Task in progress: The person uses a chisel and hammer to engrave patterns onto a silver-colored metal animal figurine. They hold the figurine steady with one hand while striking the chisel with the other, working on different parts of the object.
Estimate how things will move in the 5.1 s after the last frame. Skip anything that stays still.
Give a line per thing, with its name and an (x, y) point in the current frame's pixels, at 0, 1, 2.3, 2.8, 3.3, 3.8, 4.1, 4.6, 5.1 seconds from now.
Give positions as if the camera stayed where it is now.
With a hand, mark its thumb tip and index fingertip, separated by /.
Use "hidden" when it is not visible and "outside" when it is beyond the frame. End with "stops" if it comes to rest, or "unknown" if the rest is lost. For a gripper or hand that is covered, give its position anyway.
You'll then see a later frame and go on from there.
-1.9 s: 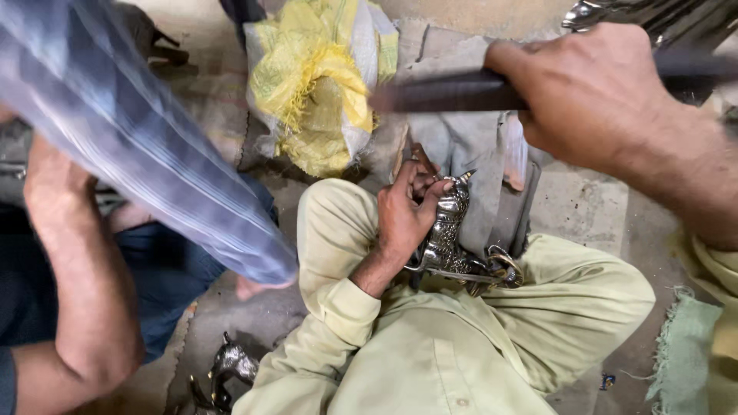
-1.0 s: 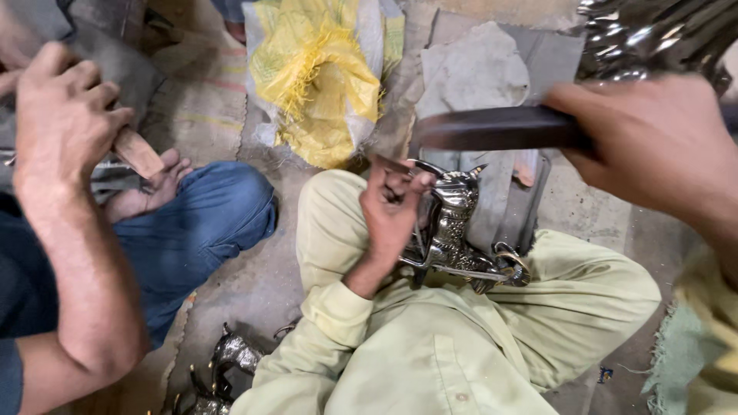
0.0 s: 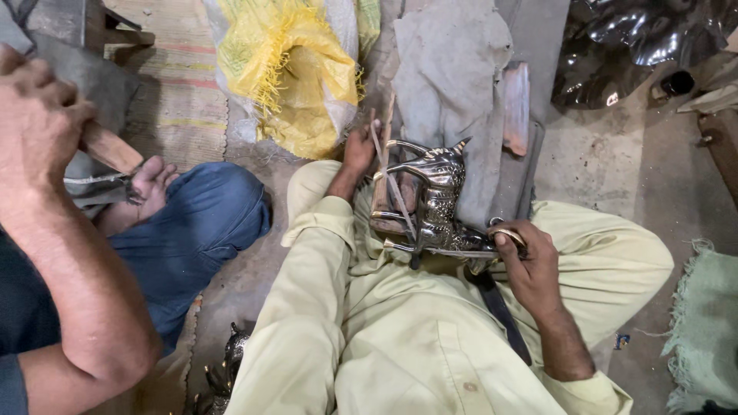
small brown chisel: (329, 174) (314, 229) (339, 198) (397, 249) (454, 138) hidden hidden hidden (406, 262)
shiny metal ram figurine: (441, 202) (443, 197) (462, 127) (462, 127) (469, 117) (451, 98) (454, 106) (442, 128) (446, 112)
gray rope loop: (398, 198) (340, 192) (429, 186) (480, 243) (462, 227) (410, 223) (410, 223) (413, 220) (419, 227)
left hand: (388, 109)/(391, 109) (323, 235)/(323, 230) (367, 190)/(360, 185) (400, 251)/(398, 241) (473, 157)/(428, 124) (444, 133)/(422, 99) (448, 132)/(431, 114) (387, 236)/(388, 213) (392, 262)/(404, 246)
right hand: (498, 232)/(496, 230) (518, 221)/(505, 237) (513, 183)/(507, 174) (559, 211)/(564, 203) (504, 199)/(497, 201) (483, 216)/(507, 221) (470, 199)/(475, 194) (438, 228)/(442, 214) (438, 209)/(462, 194)

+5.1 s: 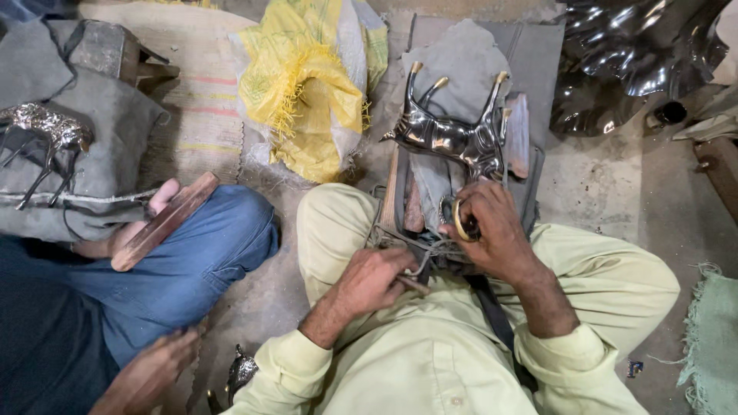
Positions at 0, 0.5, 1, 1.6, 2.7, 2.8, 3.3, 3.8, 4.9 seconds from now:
small brown chisel: (412, 284) (424, 258) (424, 252) (424, 243) (426, 198) (429, 208) (400, 234) (328, 159) hidden
shiny metal ram figurine: (450, 138) (454, 126) (451, 126) (491, 139) stops
gray rope loop: (424, 247) (436, 251) (443, 260) (467, 249) (477, 203) (479, 215) (469, 235) (405, 201) (441, 209)
left hand: (397, 283)/(409, 267) (407, 264)/(416, 248) (429, 255)/(433, 247) (412, 250)/(421, 233) (435, 231)/(407, 203) (438, 235)/(410, 212) (409, 246)/(410, 236) (329, 167)/(324, 160) (400, 144)/(406, 141)
right hand: (442, 230)/(466, 217) (442, 226)/(461, 207) (454, 227)/(462, 210) (477, 264)/(482, 249) (496, 222)/(503, 203) (499, 230)/(505, 209) (513, 240)/(510, 216) (504, 211)/(502, 205) (507, 212)/(508, 210)

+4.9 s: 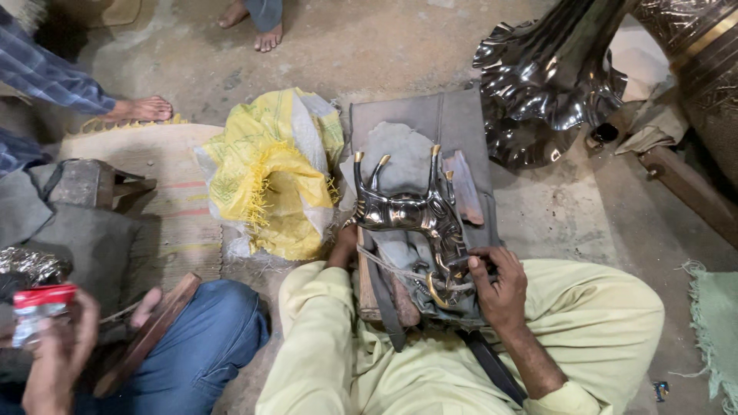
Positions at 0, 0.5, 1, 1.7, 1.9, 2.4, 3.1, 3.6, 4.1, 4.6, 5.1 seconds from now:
dark wooden mallet stick: (495, 369) (495, 369) (495, 369) (559, 341) (589, 312) (539, 145) (513, 99) (495, 93) (495, 95) (528, 145) (565, 108)
small brown chisel: hidden hidden (340, 225) (377, 160) (421, 154) (433, 160) (433, 156) (424, 159) (419, 163) (447, 167) (430, 165)
gray rope loop: (401, 271) (404, 272) (425, 279) (451, 289) stops
left hand: (367, 209)/(372, 204) (364, 206)/(363, 200) (334, 229)/(334, 214) (401, 195)/(393, 170) (433, 183)/(419, 166) (435, 185)/(426, 162) (436, 184)/(428, 158) (434, 183)/(418, 166) (433, 187)/(416, 170) (445, 192)/(445, 161) (435, 192)/(424, 169)
right hand: (471, 257)/(473, 254) (472, 259)/(474, 255) (533, 277)/(542, 273) (558, 319)/(537, 326) (578, 293)/(556, 286) (543, 161)/(545, 121) (550, 129)/(541, 91) (543, 125)/(521, 85) (535, 120)/(521, 80) (576, 156)/(567, 120) (562, 140)/(577, 103)

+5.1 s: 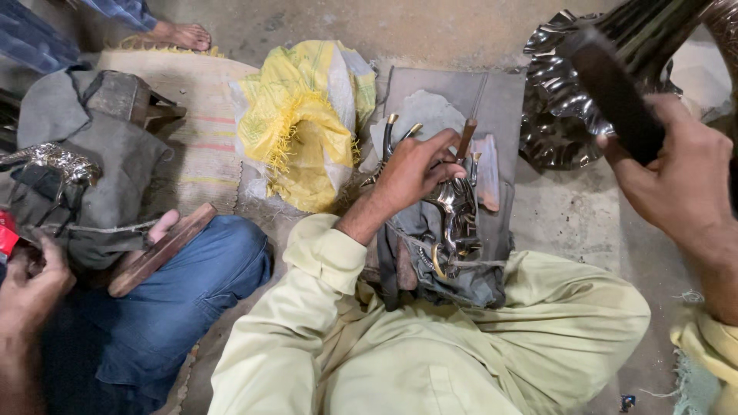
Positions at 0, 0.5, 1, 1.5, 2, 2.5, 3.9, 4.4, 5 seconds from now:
dark wooden mallet stick: (623, 106) (563, 99) (567, 129) (590, 153) (567, 103) (547, 117) (567, 158) (568, 115) (564, 161)
small brown chisel: (464, 144) (458, 144) (471, 149) (483, 157) (463, 153) (452, 154) (472, 168) (460, 159) (477, 170)
left hand: (462, 172)/(457, 147) (460, 172)/(451, 148) (467, 175)/(466, 149) (467, 183)/(477, 161) (461, 181)/(455, 158) (458, 177)/(448, 160) (458, 186)/(468, 163) (461, 185)/(453, 162) (466, 191)/(473, 167)
right hand: (605, 143)/(631, 107) (594, 128)/(589, 93) (609, 146)/(602, 104) (617, 181)/(627, 146) (586, 134)/(603, 94) (571, 158)/(580, 111) (600, 172)/(604, 141) (588, 155)/(601, 114) (600, 183)/(597, 148)

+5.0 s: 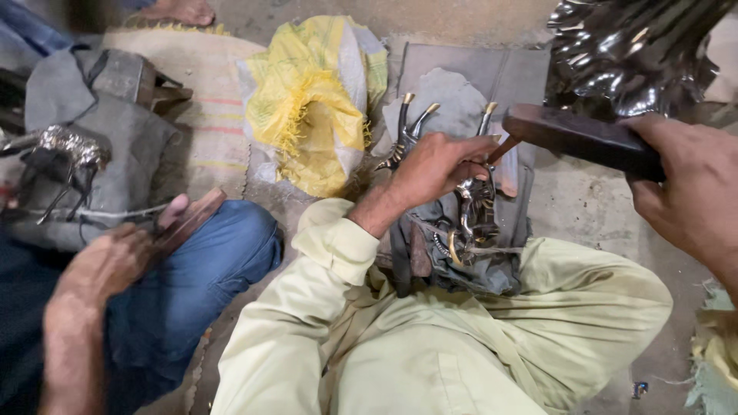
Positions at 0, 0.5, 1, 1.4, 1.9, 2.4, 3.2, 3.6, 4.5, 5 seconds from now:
dark wooden mallet stick: (594, 142) (647, 160) (605, 113) (588, 117) (632, 132) (603, 186) (582, 151) (577, 139) (594, 129) (533, 92)
small brown chisel: (498, 152) (509, 160) (486, 152) (475, 142) (499, 156) (503, 171) (487, 160) (458, 140) (483, 143) (455, 138)
left hand: (486, 174)/(494, 149) (484, 180)/(501, 162) (479, 173)/(478, 151) (476, 169)/(470, 145) (488, 179)/(494, 156) (487, 183)/(499, 168) (479, 177)/(481, 152) (474, 162)/(462, 146) (484, 166)/(479, 140) (470, 162)/(455, 149)
right hand: (633, 166)/(632, 128) (631, 194)/(644, 167) (625, 148)/(631, 105) (631, 139)/(631, 98) (645, 172)/(646, 131) (631, 211)/(647, 175) (615, 171)/(619, 134) (579, 176)/(595, 130) (647, 157)/(639, 116) (575, 104)/(574, 69)

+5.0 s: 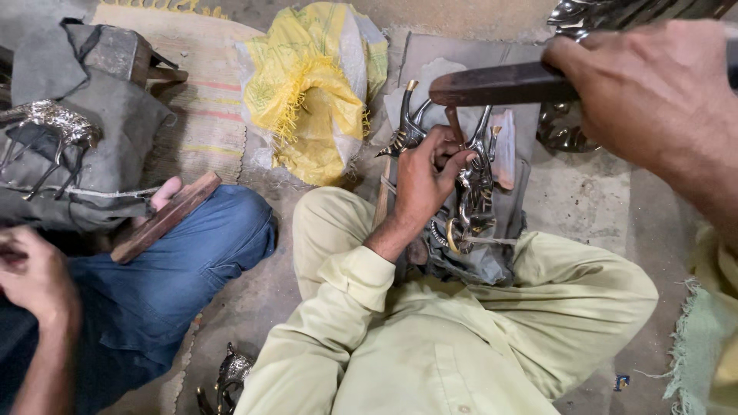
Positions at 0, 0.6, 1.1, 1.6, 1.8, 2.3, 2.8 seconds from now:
dark wooden mallet stick: (536, 83) (558, 97) (604, 119) (539, 86) (521, 94) (578, 103) (627, 128)
small brown chisel: (455, 128) (469, 137) (481, 136) (456, 133) (455, 137) (486, 142) (500, 151)
left hand: (469, 153)/(456, 139) (474, 158)/(469, 142) (480, 160)/(479, 134) (468, 157)/(458, 142) (467, 157)/(455, 143) (480, 163)/(479, 137) (487, 172)/(492, 149)
right hand: (576, 95)/(577, 61) (626, 103)/(598, 53) (660, 151)/(652, 113) (594, 102)/(580, 59) (577, 97)/(570, 71) (626, 128)/(616, 83) (652, 168)/(647, 133)

